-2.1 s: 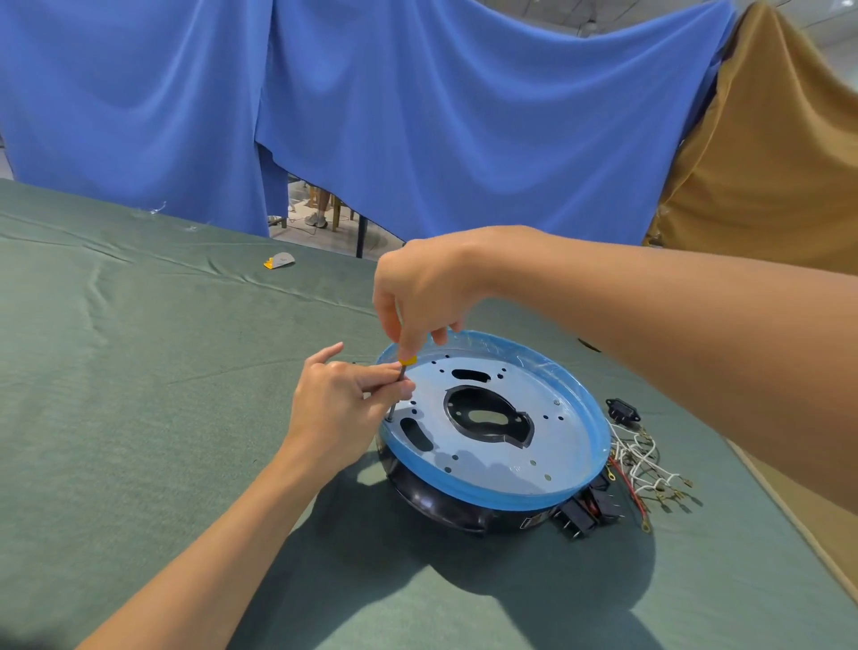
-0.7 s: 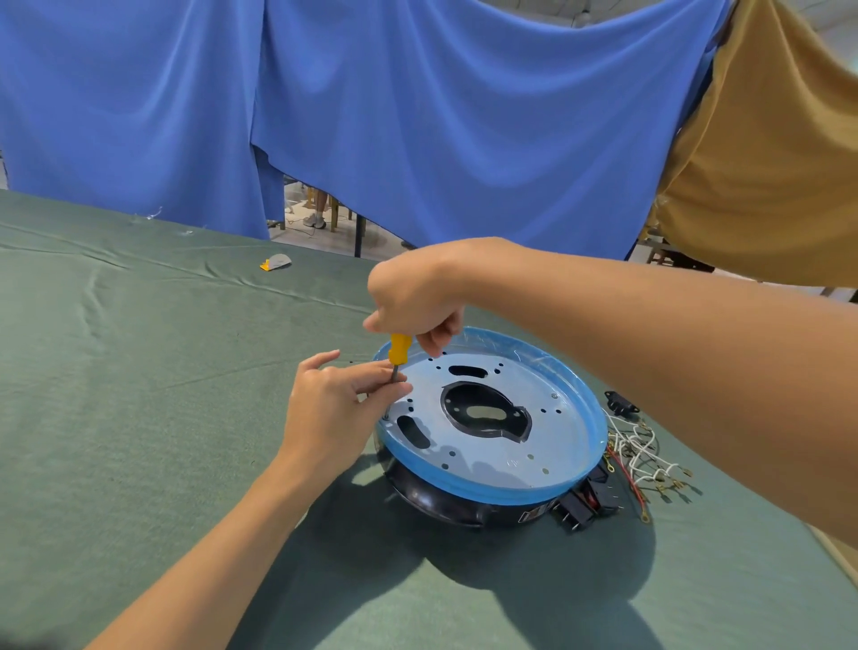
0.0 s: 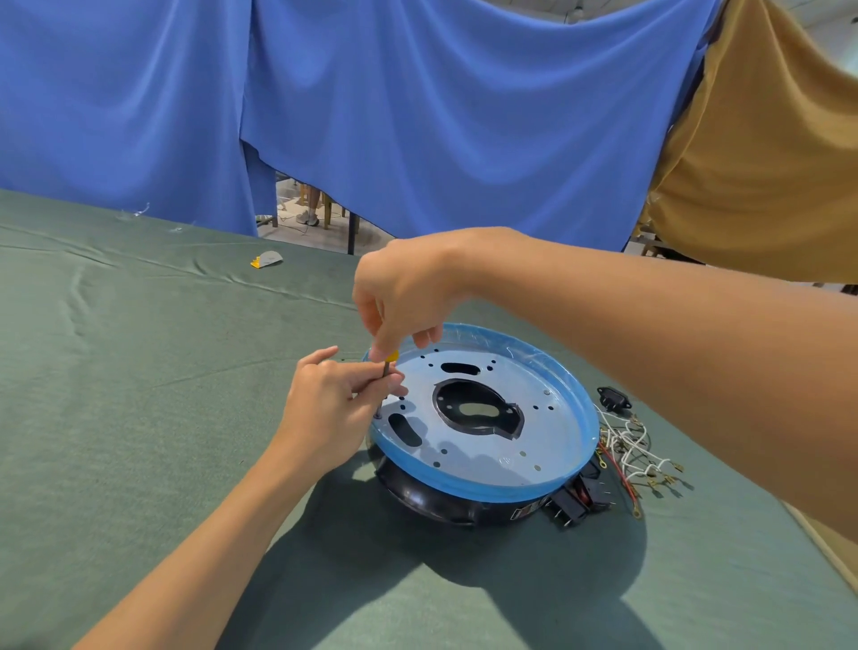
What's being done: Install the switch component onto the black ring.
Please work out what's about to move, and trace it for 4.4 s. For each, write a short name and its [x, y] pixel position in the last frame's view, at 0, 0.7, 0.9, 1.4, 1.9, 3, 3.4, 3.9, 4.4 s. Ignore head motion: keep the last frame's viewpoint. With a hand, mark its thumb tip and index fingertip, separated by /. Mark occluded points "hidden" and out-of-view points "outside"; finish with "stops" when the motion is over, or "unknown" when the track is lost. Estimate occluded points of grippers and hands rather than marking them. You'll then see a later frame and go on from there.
right hand: [366, 345]/[390, 335] [369, 327]/[410, 338] [370, 346]/[393, 338] [365, 325]/[404, 334] [380, 314]/[412, 339] [369, 319]/[399, 333] [367, 318]/[409, 333] [370, 348]/[401, 348] [370, 331]/[411, 353]

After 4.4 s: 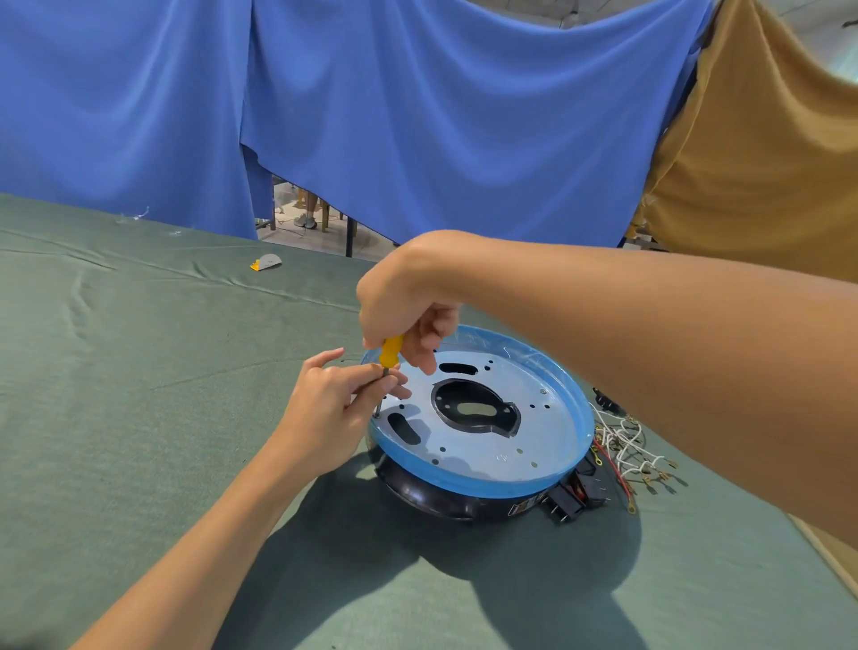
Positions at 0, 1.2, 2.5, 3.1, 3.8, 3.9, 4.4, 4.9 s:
yellow-handled screwdriver: [389, 357] hidden [382, 359] [380, 358] [378, 357] [379, 372] [388, 359] [387, 358]
right hand: [369, 332]/[410, 353] [386, 357]/[410, 358] [383, 362]/[390, 349] [378, 372]/[404, 350] [378, 353]/[387, 343] [375, 348]/[387, 340] [363, 361]/[397, 352] [368, 354]/[386, 362]

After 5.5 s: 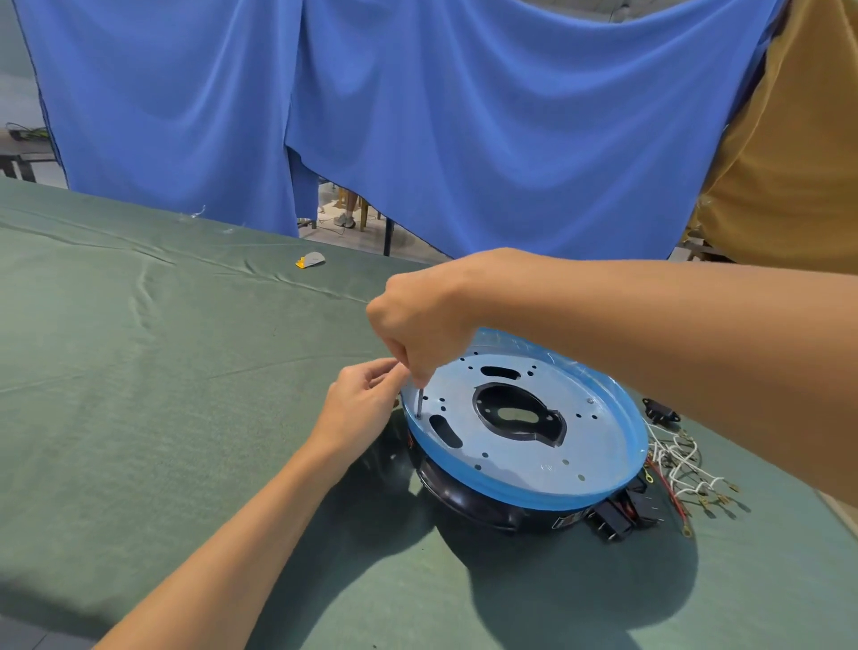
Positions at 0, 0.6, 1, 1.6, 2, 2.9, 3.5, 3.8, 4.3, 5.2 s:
yellow-handled screwdriver: [421, 391] [422, 375] [430, 389] [455, 358] [580, 335] [647, 399] [611, 404] [661, 360] [691, 360] [611, 371]
black ring with blue metal plate: [523, 428] [522, 427] [521, 427] [521, 429] [514, 430] [414, 405] [434, 387] [456, 287] [473, 352] [471, 376]
left hand: [416, 368]/[429, 370] [414, 368]/[435, 376] [412, 366]/[435, 377] [413, 372]/[435, 381] [438, 356]/[432, 371] [374, 343]/[362, 360] [409, 265]/[401, 308] [468, 200]/[450, 183] [538, 394]/[510, 321] [508, 414]/[500, 384]
right hand: [411, 371]/[424, 359] [430, 373]/[424, 359] [434, 377]/[454, 373] [440, 355]/[474, 376] [583, 320]/[582, 368] [628, 385]/[633, 414] [593, 414]/[596, 412] [611, 367]/[616, 363] [636, 362]/[636, 361] [568, 377]/[567, 379]

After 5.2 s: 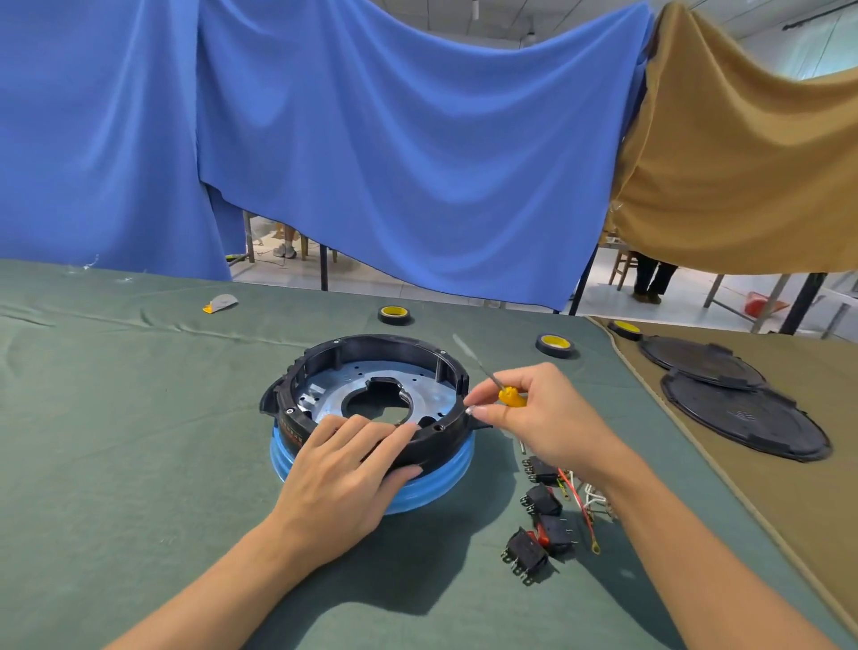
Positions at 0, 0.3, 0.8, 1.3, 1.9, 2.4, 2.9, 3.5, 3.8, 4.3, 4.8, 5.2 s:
yellow-handled screwdriver: [509, 395] [465, 405] [453, 385] [449, 384] [539, 408] [519, 418] [544, 410] [557, 371] [551, 356] [524, 336] [410, 317] [331, 328]
black ring with blue metal plate: [373, 418] [370, 419] [369, 419] [368, 420] [371, 416] [374, 417] [364, 407] [430, 351] [396, 358] [381, 395] [374, 414] [383, 422]
small metal screw: hidden hidden hidden hidden hidden hidden [497, 417] [502, 362] [505, 326] [451, 347] [364, 347] [299, 362]
left hand: [412, 456]/[403, 423] [412, 458]/[406, 425] [412, 458]/[406, 426] [413, 459]/[407, 427] [433, 472]/[427, 428] [423, 510]/[419, 428] [429, 467]/[410, 388] [497, 404]/[432, 297] [429, 299]/[371, 266] [297, 302]/[306, 343] [274, 357]/[297, 386] [285, 364]/[309, 398]
right hand: [470, 407]/[467, 410] [438, 417]/[433, 421] [433, 427]/[438, 425] [433, 427]/[439, 422] [511, 425]/[525, 435] [527, 427]/[533, 433] [510, 404]/[506, 416] [516, 328]/[507, 337] [509, 313]/[502, 324] [464, 333]/[465, 336] [374, 341]/[372, 337] [305, 352]/[303, 353]

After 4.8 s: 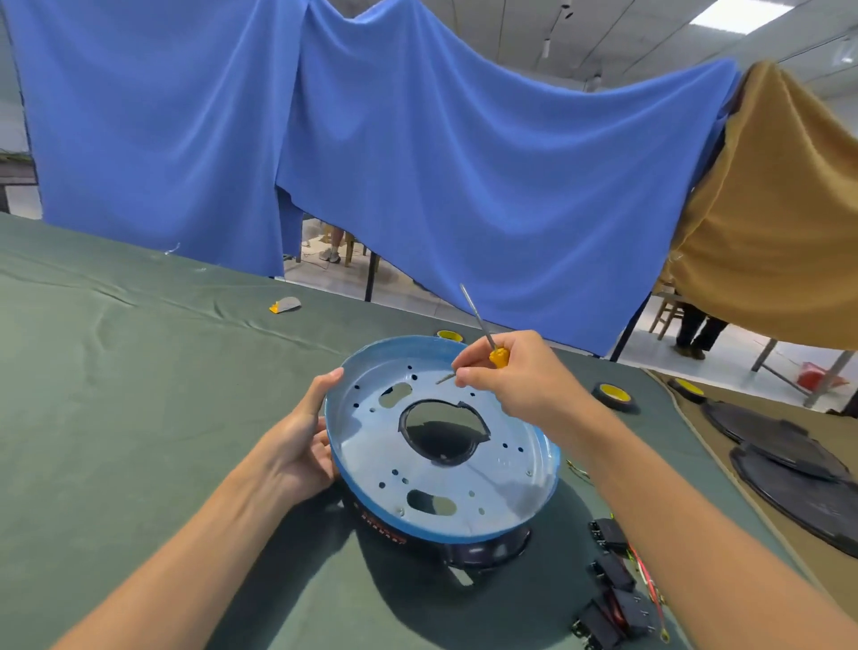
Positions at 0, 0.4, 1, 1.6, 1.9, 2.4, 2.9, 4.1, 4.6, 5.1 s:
yellow-handled screwdriver: [497, 355] [413, 354] [408, 357] [422, 348] [427, 350] [427, 353] [427, 356] [417, 357] stops
black ring with blue metal plate: [441, 446] [450, 456] [456, 460] [469, 447] stops
small metal screw: [446, 378] [378, 383] [380, 390] [408, 372] hidden hidden hidden hidden hidden hidden
left hand: [355, 374]/[367, 404] [362, 382]/[377, 418] [370, 379]/[387, 414] [404, 353]/[419, 392] [407, 355]/[426, 391] [407, 356]/[425, 395] [407, 354]/[423, 393] stops
right hand: [456, 373]/[456, 370] [384, 373]/[383, 374] [385, 375]/[381, 377] [411, 362]/[405, 367] [409, 366]/[412, 367] [411, 369]/[411, 371] [408, 372]/[412, 375] [405, 371]/[421, 372] [411, 377]/[417, 378] [403, 366]/[423, 370]

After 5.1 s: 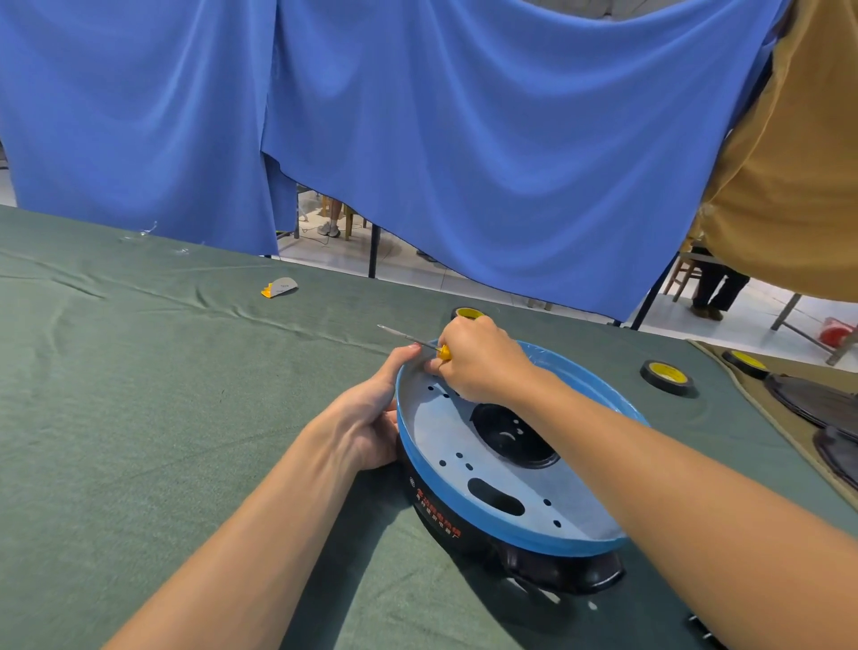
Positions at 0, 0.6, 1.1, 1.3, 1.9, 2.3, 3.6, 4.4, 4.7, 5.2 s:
yellow-handled screwdriver: [442, 352] [510, 308] [480, 303] [477, 306] [455, 312] [451, 312] [442, 366] [441, 363] [442, 362] [427, 350]
black ring with blue metal plate: [516, 456] [526, 454] [526, 454] [527, 454] [526, 455] [529, 454] [540, 500] [548, 508] stops
small metal screw: hidden [434, 372] [434, 372] [434, 372] [434, 374] [435, 374] [418, 431] stops
left hand: [430, 348]/[444, 393] [431, 350]/[442, 394] [432, 349]/[446, 392] [430, 348]/[444, 393] [430, 350]/[445, 397] [432, 351]/[444, 398] [418, 378]/[405, 421] [395, 405]/[428, 396] [406, 410]/[430, 408] [441, 386]/[440, 374]
right hand: [424, 358]/[451, 364] [484, 309]/[502, 293] [460, 281]/[476, 268] [454, 290]/[467, 276] [460, 279]/[468, 278] [436, 291]/[453, 296] [434, 343]/[448, 340] [450, 343]/[439, 364] [444, 315]/[461, 348] [415, 318]/[408, 317]

